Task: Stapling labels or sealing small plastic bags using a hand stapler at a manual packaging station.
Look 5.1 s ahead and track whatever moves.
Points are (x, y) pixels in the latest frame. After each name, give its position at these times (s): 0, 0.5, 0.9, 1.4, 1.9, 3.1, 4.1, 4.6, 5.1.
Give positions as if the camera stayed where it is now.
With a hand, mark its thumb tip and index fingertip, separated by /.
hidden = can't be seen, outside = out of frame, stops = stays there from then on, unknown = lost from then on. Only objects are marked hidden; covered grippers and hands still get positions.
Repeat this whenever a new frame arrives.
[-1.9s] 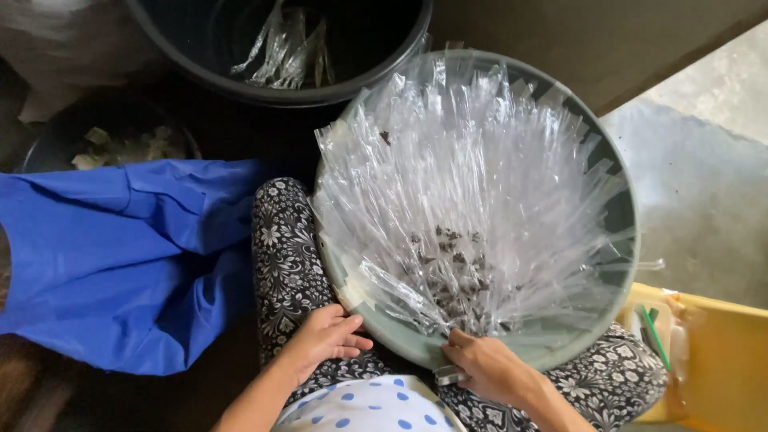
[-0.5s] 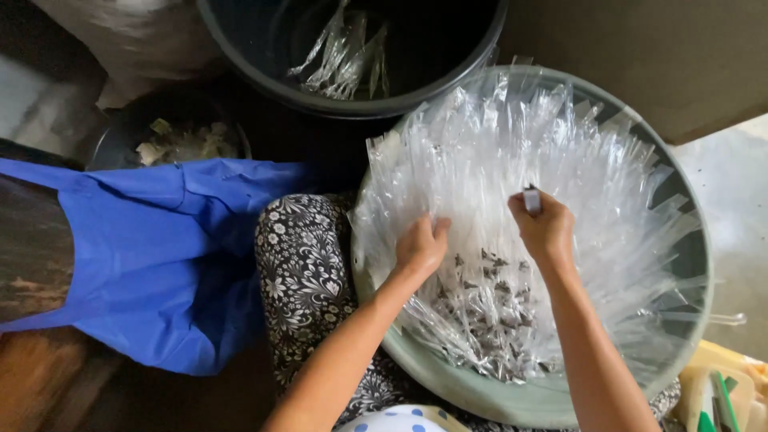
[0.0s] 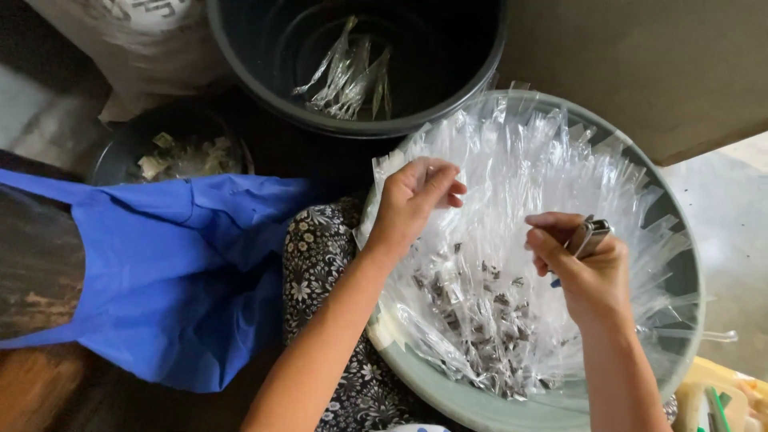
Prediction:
metal and blue hand stapler: (582, 244) (572, 212) (584, 212) (597, 243) outside (661, 222) (668, 194) (551, 203) (627, 231)
bunch of clear plastic bags: (444, 216) (477, 224) (510, 224) (577, 280) (655, 279) (626, 223) (425, 39) (342, 54) (337, 69)
left hand: (451, 169)/(457, 172) (503, 210)/(493, 206) (492, 206)/(501, 220) (496, 208)/(541, 209) (432, 267)/(416, 245) (543, 236)/(539, 272) (384, 125)/(382, 116) (358, 100)/(344, 82) (489, 182)/(481, 183)
right hand: (532, 235)/(535, 225) (518, 197)/(522, 185) (532, 208)/(533, 183) (534, 263)/(531, 213) (731, 293)/(735, 287) (598, 193)/(608, 181) (643, 172)/(634, 182) (532, 211)/(536, 210) (586, 213)/(582, 209)

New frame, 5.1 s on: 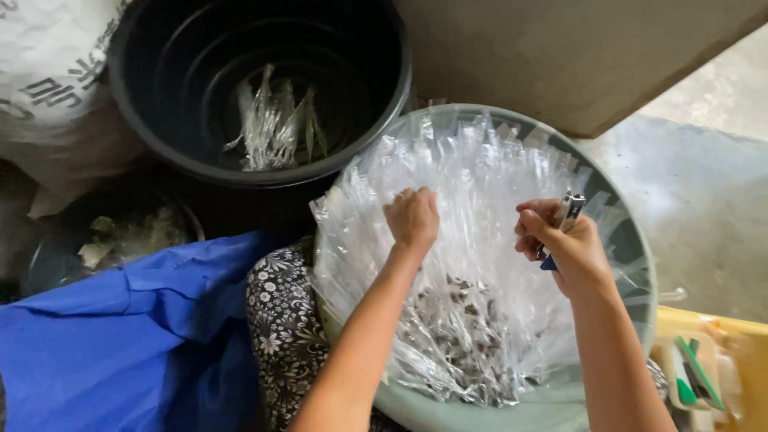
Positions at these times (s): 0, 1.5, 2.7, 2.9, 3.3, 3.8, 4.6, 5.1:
metal and blue hand stapler: (564, 224) (575, 229) (715, 281) (690, 285) (567, 268) (572, 242) (527, 208) (540, 238)
bunch of clear plastic bags: (420, 216) (494, 255) (568, 248) (557, 258) (493, 286) (504, 259) (485, 267) (222, 83)
left hand: (436, 197)/(430, 199) (473, 258)/(497, 230) (445, 278)/(414, 277) (424, 250)/(420, 257) (468, 242)/(461, 232) (499, 273)/(504, 298) (476, 287)/(475, 307) (239, 114)/(212, 105)
right hand: (524, 215)/(522, 211) (529, 226)/(516, 201) (641, 259)/(664, 250) (603, 267)/(622, 260) (517, 277)/(517, 237) (511, 243)/(523, 235) (527, 168)/(518, 205) (517, 245)/(529, 241)

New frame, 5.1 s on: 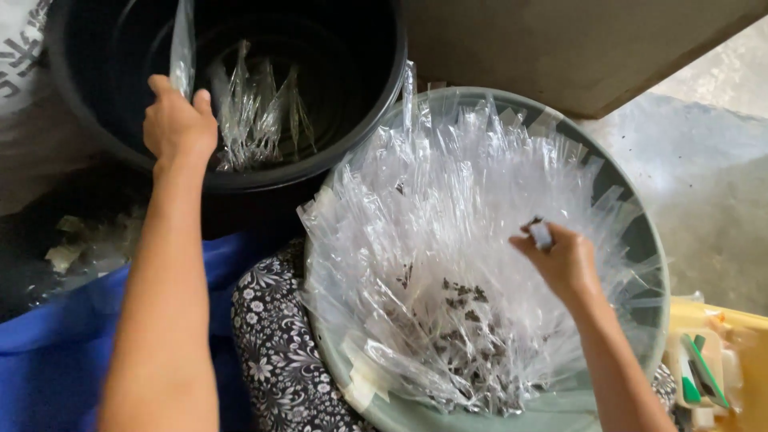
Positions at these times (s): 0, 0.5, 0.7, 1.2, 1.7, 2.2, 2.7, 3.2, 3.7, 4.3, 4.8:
metal and blue hand stapler: (540, 234) (531, 241) (561, 251) (604, 260) (597, 240) (569, 256) (562, 238) (515, 233) (594, 192) (512, 225) (563, 242)
bunch of clear plastic bags: (181, 66) (197, 123) (197, 123) (197, 123) (197, 123) (197, 123) (197, 123) (197, 123) (197, 123) hidden hidden
bunch of clear plastic bags: hidden hidden (444, 214) (435, 402) hidden hidden outside (468, 423) (312, 137) (203, 104) (159, 147)
left hand: (204, 102)/(172, 93) (448, 172)/(408, 189) (461, 199)/(448, 203) (460, 199)/(464, 191) (463, 251)/(463, 212) (456, 252)/(475, 242) (478, 268)/(490, 295) (473, 280)/(475, 294) (299, 225)/(296, 212) (263, 137)/(253, 129) (387, 205)/(388, 213)
right hand: (516, 241)/(528, 236) (510, 251)/(513, 246) (529, 254)/(530, 251) (534, 248)/(544, 220) (538, 244)/(528, 191) (509, 267)/(495, 204) (502, 223)/(516, 209) (515, 190)/(488, 218) (569, 173)/(565, 183) (486, 235)/(490, 234) (516, 236)/(521, 234)

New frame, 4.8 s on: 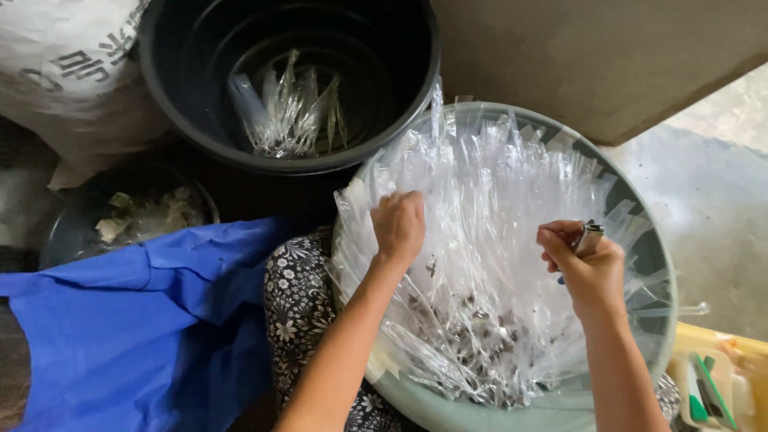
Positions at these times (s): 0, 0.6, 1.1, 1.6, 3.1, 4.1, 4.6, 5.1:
metal and blue hand stapler: (586, 244) (576, 227) (607, 232) (676, 241) (533, 236) (469, 311) (545, 295) (621, 258)
bunch of clear plastic bags: (412, 216) (490, 240) (513, 259) (524, 254) (492, 233) (282, 88) (285, 110) (285, 110)
bunch of clear plastic bags: hidden hidden hidden hidden hidden hidden (451, 237) (483, 242)
left hand: (420, 201)/(420, 209) (505, 220)/(511, 230) (466, 227)/(501, 246) (453, 283)/(444, 278) (484, 245)/(478, 264) (293, 114)/(268, 94) (458, 227)/(458, 235) (499, 217)/(512, 203)
right hand: (541, 235)/(545, 234) (522, 217)/(525, 210) (554, 231)/(551, 209) (604, 239)/(606, 227) (522, 207)/(499, 199) (466, 317)/(471, 287) (514, 294)/(515, 282) (565, 238)/(577, 227)

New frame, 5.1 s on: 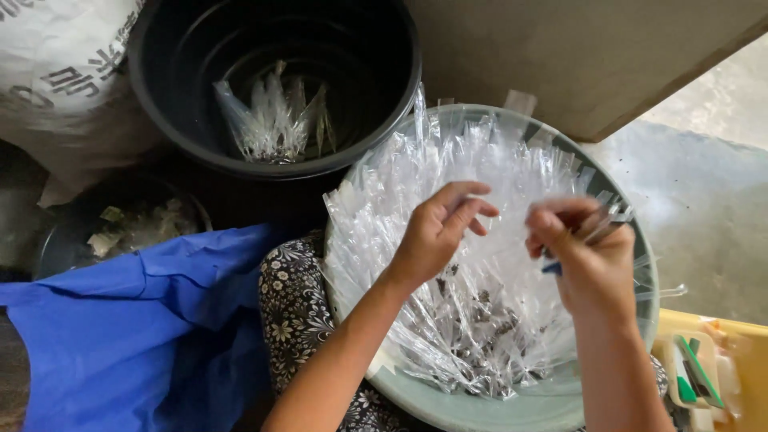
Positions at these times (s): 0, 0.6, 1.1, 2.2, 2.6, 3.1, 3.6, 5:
metal and blue hand stapler: (590, 233) (587, 218) (711, 238) (603, 208) (567, 217) (557, 213) (547, 220) (559, 185)
bunch of clear plastic bags: (462, 228) (501, 237) (557, 238) (524, 200) (501, 222) (471, 221) (478, 237) (477, 231)
left hand: (476, 202)/(487, 188) (463, 213)/(494, 228) (476, 276)/(478, 279) (514, 177)/(494, 178) (510, 233)/(493, 211) (474, 220)/(460, 193) (452, 204)/(477, 225) (433, 266)/(428, 281)
right hand: (538, 218)/(549, 207) (541, 218)/(535, 200) (646, 227)/(651, 215) (552, 211)/(552, 176) (517, 227)/(520, 216) (506, 210)/(505, 177) (492, 228)/(489, 195) (563, 141)/(552, 176)

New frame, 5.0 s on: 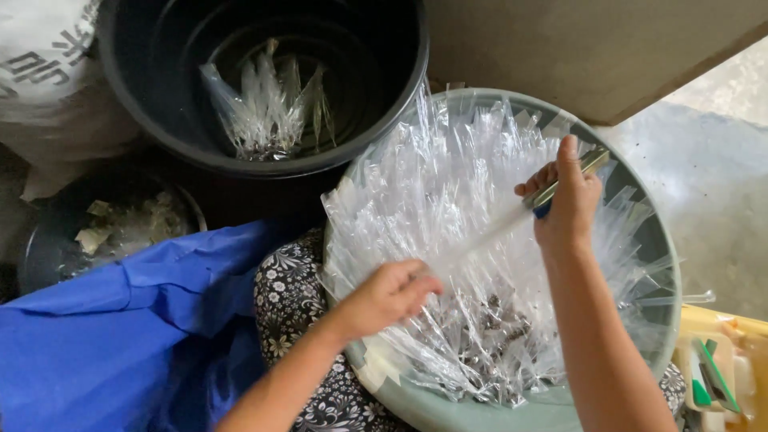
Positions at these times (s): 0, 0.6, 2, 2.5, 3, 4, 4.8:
metal and blue hand stapler: (566, 184) (519, 197) (568, 210) (575, 220) (612, 216) (639, 226) (526, 231)
bunch of clear plastic bags: (480, 240) (257, 85) (248, 96) stops
bunch of clear plastic bags: hidden hidden (475, 227) (493, 236) (516, 248) (542, 235) (481, 215)
left hand: (431, 274)/(426, 290) (278, 133)/(242, 108) (488, 233)/(487, 221) (472, 227)/(480, 193) (469, 277)/(499, 239) (462, 180)/(461, 178) (480, 229)/(479, 254)
right hand: (573, 136)/(559, 173) (494, 201)/(501, 205) (510, 210)/(508, 187) (525, 219)/(527, 203) (560, 217)/(552, 201) (577, 224)/(588, 197) (513, 204)/(503, 187)

